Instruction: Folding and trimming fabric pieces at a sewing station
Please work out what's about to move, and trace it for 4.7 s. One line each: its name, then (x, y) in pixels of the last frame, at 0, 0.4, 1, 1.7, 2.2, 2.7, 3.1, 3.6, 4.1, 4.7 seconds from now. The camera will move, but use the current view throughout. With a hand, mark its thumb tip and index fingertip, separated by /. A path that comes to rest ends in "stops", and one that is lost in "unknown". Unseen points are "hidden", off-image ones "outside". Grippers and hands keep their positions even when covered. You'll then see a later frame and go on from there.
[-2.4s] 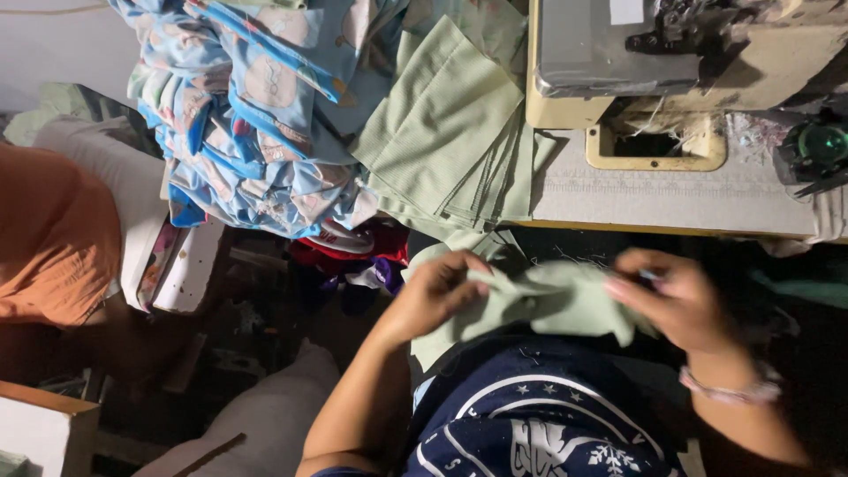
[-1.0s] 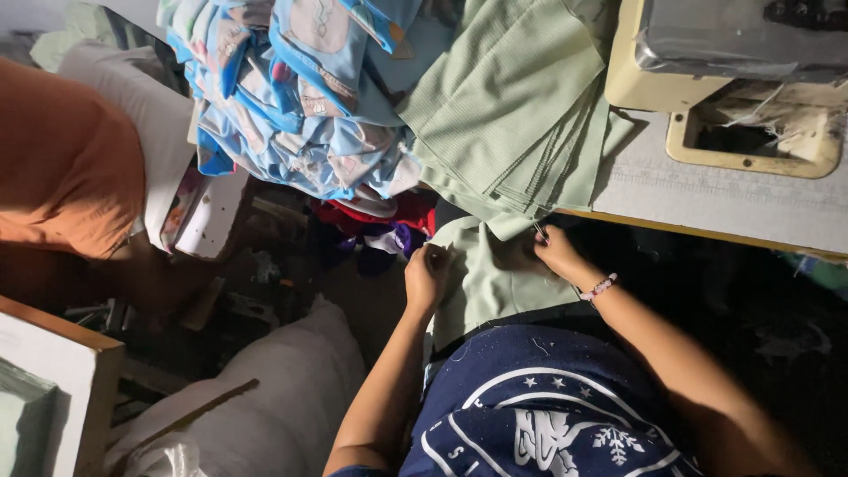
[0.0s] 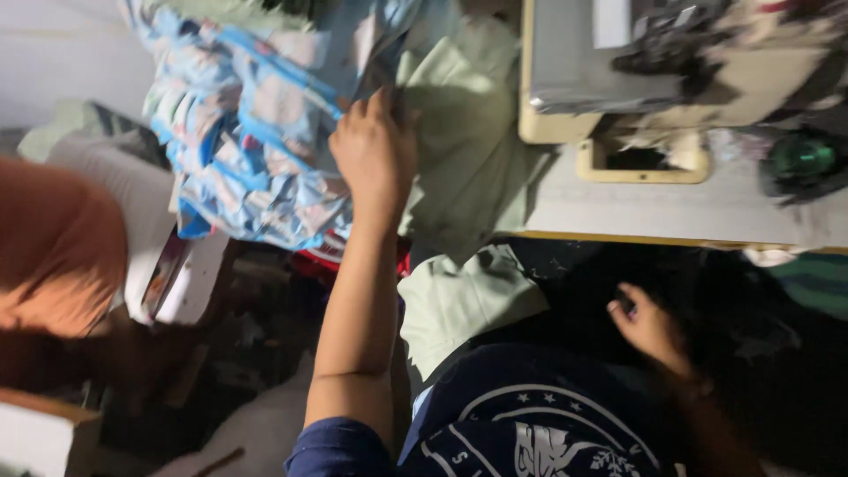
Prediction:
light green fabric piece: (457, 126) (455, 129) (570, 302) (551, 292) (544, 293) (546, 298) (546, 295) (544, 295) (548, 299) (566, 303)
small thread snips: (627, 307) (609, 298) (658, 278) (591, 306) (584, 302) (580, 303) (584, 304) (583, 302) (580, 299) (655, 285)
left hand: (412, 117)/(387, 93) (411, 131)/(396, 124) (560, 299)/(567, 263) (561, 281)/(535, 296) (562, 279)/(532, 296) (565, 281)/(549, 297) (563, 279)/(527, 296) (565, 279)/(541, 298) (568, 277)/(531, 294) (561, 312)/(572, 303)
right hand: (613, 305)/(622, 285) (584, 295)/(587, 276) (609, 279)/(627, 295) (581, 317)/(591, 298) (573, 313)/(585, 297) (572, 309)/(581, 297) (576, 312)/(586, 300) (580, 311)/(587, 300) (578, 307)/(584, 296) (620, 291)/(620, 247)

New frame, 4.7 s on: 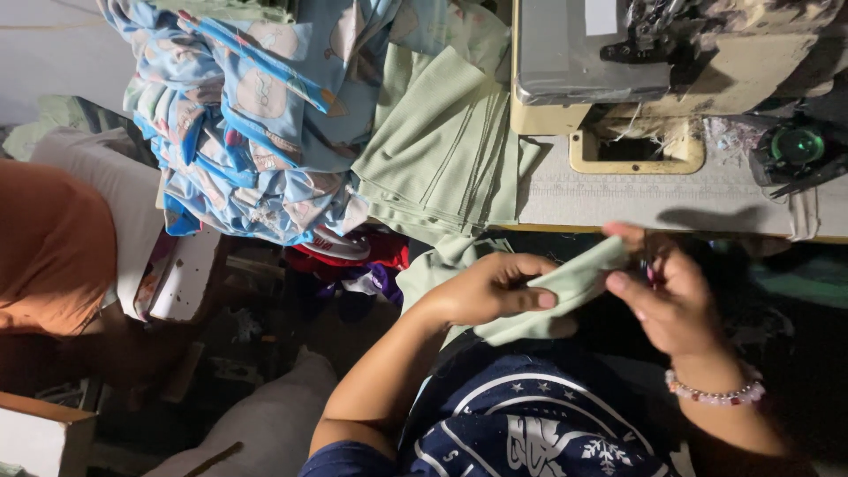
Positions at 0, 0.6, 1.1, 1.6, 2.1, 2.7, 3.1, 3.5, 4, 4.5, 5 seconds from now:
light green fabric piece: (559, 291) (546, 294) (543, 291) (546, 293) (549, 304) (557, 290) (560, 272) (563, 267) (575, 293) (557, 289) (551, 283)
small thread snips: (648, 272) (602, 286) (600, 283) (601, 284) (601, 296) (632, 272) (603, 280) (601, 279) (616, 274) (631, 269) (598, 281)
left hand: (553, 301)/(564, 292) (555, 264)/(546, 285) (558, 266)/(557, 283) (558, 264)/(550, 287) (567, 275)/(562, 292) (571, 279)/(558, 287) (563, 263)/(546, 285) (562, 264)/(557, 283) (576, 269)/(561, 287) (564, 266)/(550, 283) (562, 258)/(540, 280)
right hand: (613, 278)/(613, 234) (590, 292)/(603, 275) (587, 287)/(604, 277) (587, 289)/(600, 280) (583, 299)/(599, 292) (594, 275)/(595, 279) (590, 286)/(603, 274) (589, 286)/(600, 273) (604, 325)/(620, 320) (596, 269)/(608, 258) (587, 284)/(600, 274)

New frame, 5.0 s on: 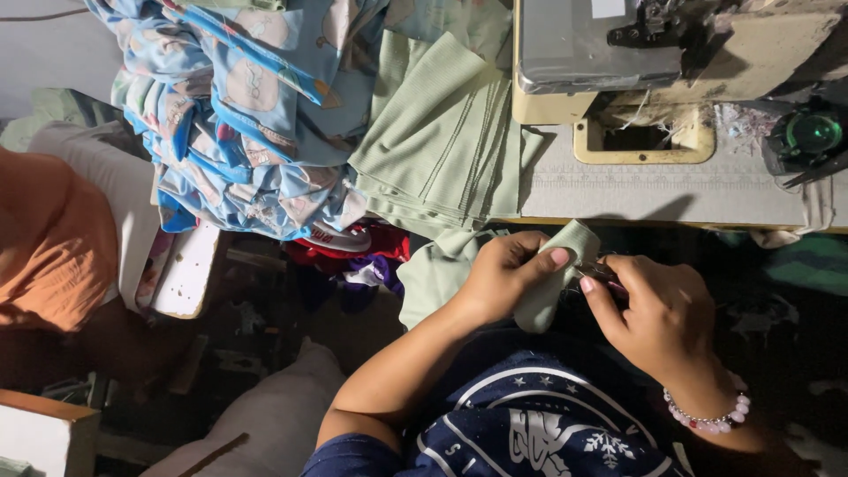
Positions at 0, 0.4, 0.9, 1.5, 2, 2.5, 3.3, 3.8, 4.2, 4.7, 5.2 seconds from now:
light green fabric piece: (554, 278) (555, 278) (554, 277) (567, 288) (562, 279) (564, 277) (565, 249) (569, 288) (574, 295) (592, 293) (554, 271)
small thread snips: (602, 276) (602, 275) (601, 274) (611, 288) (605, 277) (604, 277) (620, 273) (642, 270) (662, 267) (691, 264) (596, 295)
left hand: (565, 253)/(542, 275) (565, 252)/(540, 276) (564, 253)/(537, 276) (578, 262)/(557, 282) (570, 255)/(548, 277) (570, 256)/(548, 279) (568, 254)/(554, 260) (582, 272)/(574, 282) (585, 277)/(566, 296) (572, 284)/(538, 296) (563, 250)/(543, 270)
right hand: (590, 279)/(604, 268) (590, 280)/(603, 267) (591, 278)/(603, 267) (594, 289)/(606, 279) (591, 282)/(604, 271) (591, 280)/(603, 270) (590, 268)/(585, 265) (600, 303)/(599, 324) (643, 287)/(662, 308) (635, 259)/(656, 285) (581, 301)/(591, 283)

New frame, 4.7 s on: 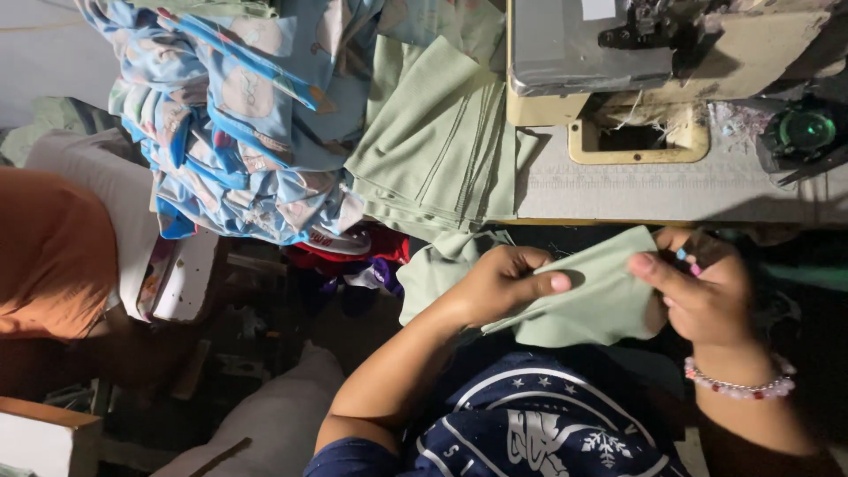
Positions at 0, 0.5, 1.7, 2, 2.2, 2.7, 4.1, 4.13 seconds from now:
light green fabric piece: (590, 291) (552, 271) (555, 282) (546, 276) (544, 275) (545, 276) (591, 306) (590, 303)
small thread snips: (688, 261) (594, 293) (599, 284) (596, 287) (590, 287) (588, 286) (623, 335) (622, 334)
left hand: (570, 283)/(536, 295) (561, 249)/(541, 270) (569, 246)/(559, 270) (566, 243)/(552, 266) (564, 240)/(552, 265) (565, 241)/(551, 269) (603, 270)/(585, 283) (594, 261)/(588, 270)
right hand: (633, 257)/(654, 283) (579, 300)/(588, 282) (584, 291)/(595, 278) (580, 288)/(594, 278) (574, 288)/(587, 279) (573, 289)/(586, 275) (605, 350)/(622, 338) (609, 364)/(627, 355)

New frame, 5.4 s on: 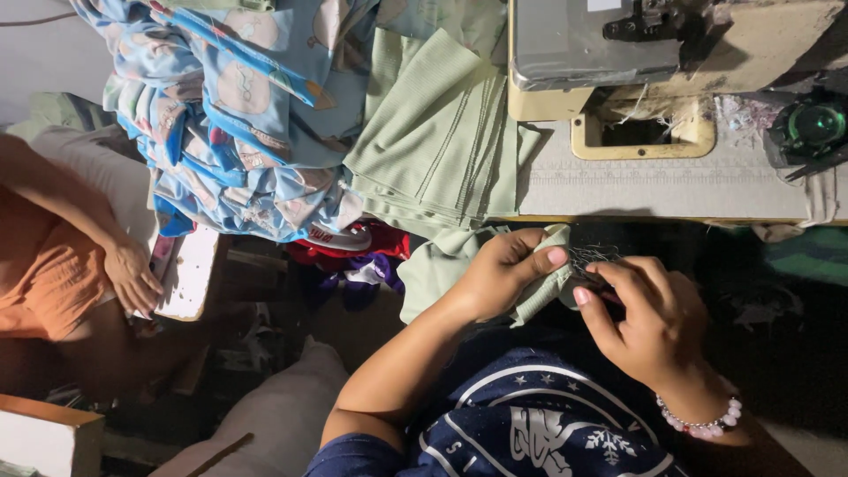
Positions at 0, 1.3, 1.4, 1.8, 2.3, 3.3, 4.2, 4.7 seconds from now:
light green fabric piece: hidden (608, 205) (613, 186) hidden hidden (621, 214) hidden (515, 307)
small thread snips: (596, 284) (611, 285) (609, 286) (605, 283) (627, 295) hidden hidden (628, 291)
left hand: (562, 252)/(539, 271) (574, 248)/(562, 264) (574, 247)/(557, 265) (579, 250)/(549, 268) (575, 241)/(559, 260) (599, 261)/(575, 282) (567, 291)/(563, 286) (523, 293)/(511, 276)
right hand: (585, 290)/(593, 270) (595, 287)/(603, 274) (594, 286)/(602, 272) (590, 287)/(599, 269) (601, 293)/(603, 274) (604, 303)/(608, 319) (637, 259)/(652, 244) (578, 305)/(582, 305)

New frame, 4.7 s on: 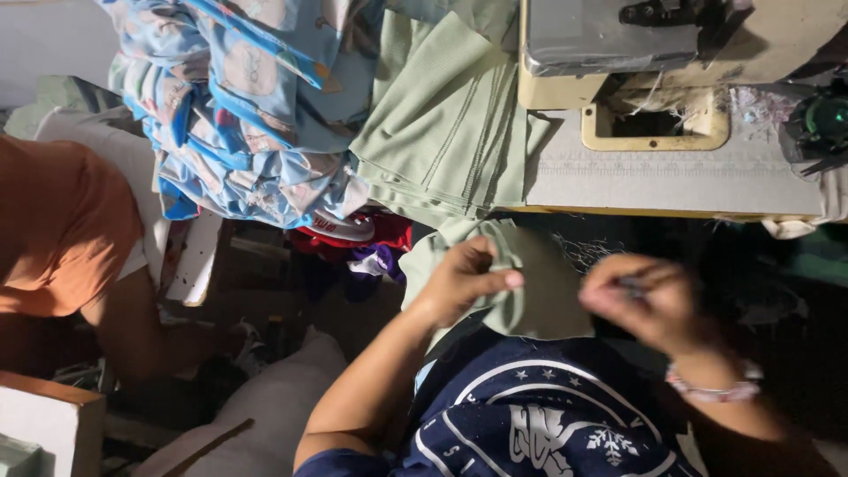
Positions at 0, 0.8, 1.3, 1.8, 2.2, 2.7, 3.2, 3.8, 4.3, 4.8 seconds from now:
light green fabric piece: (530, 285) (445, 262) (457, 273) stops
light green fabric piece: (427, 90) (427, 90) (427, 90) (427, 90) (432, 84) (422, 36) (588, 114) (566, 259) (558, 269) (563, 271)
small thread snips: (633, 286) (532, 267) (579, 276) (605, 293) (592, 280) (597, 289) (663, 282) (666, 284) (597, 289) (593, 283)
left hand: (526, 285)/(515, 268) (420, 292)/(421, 290) (453, 261)/(451, 245) (428, 82)/(407, 73) (411, 73)/(372, 62) (359, 24)/(350, 21) (522, 156)/(541, 153) (584, 242)/(554, 263) (589, 253)/(559, 268) (594, 256)/(573, 273)
right hand: (582, 299)/(586, 299) (532, 272)/(522, 262) (577, 292)/(592, 290) (593, 298)/(590, 273) (577, 279)/(573, 255) (583, 289)/(578, 260) (611, 272)/(633, 226) (629, 281)/(644, 255) (585, 295)/(600, 281) (585, 295)/(597, 283)

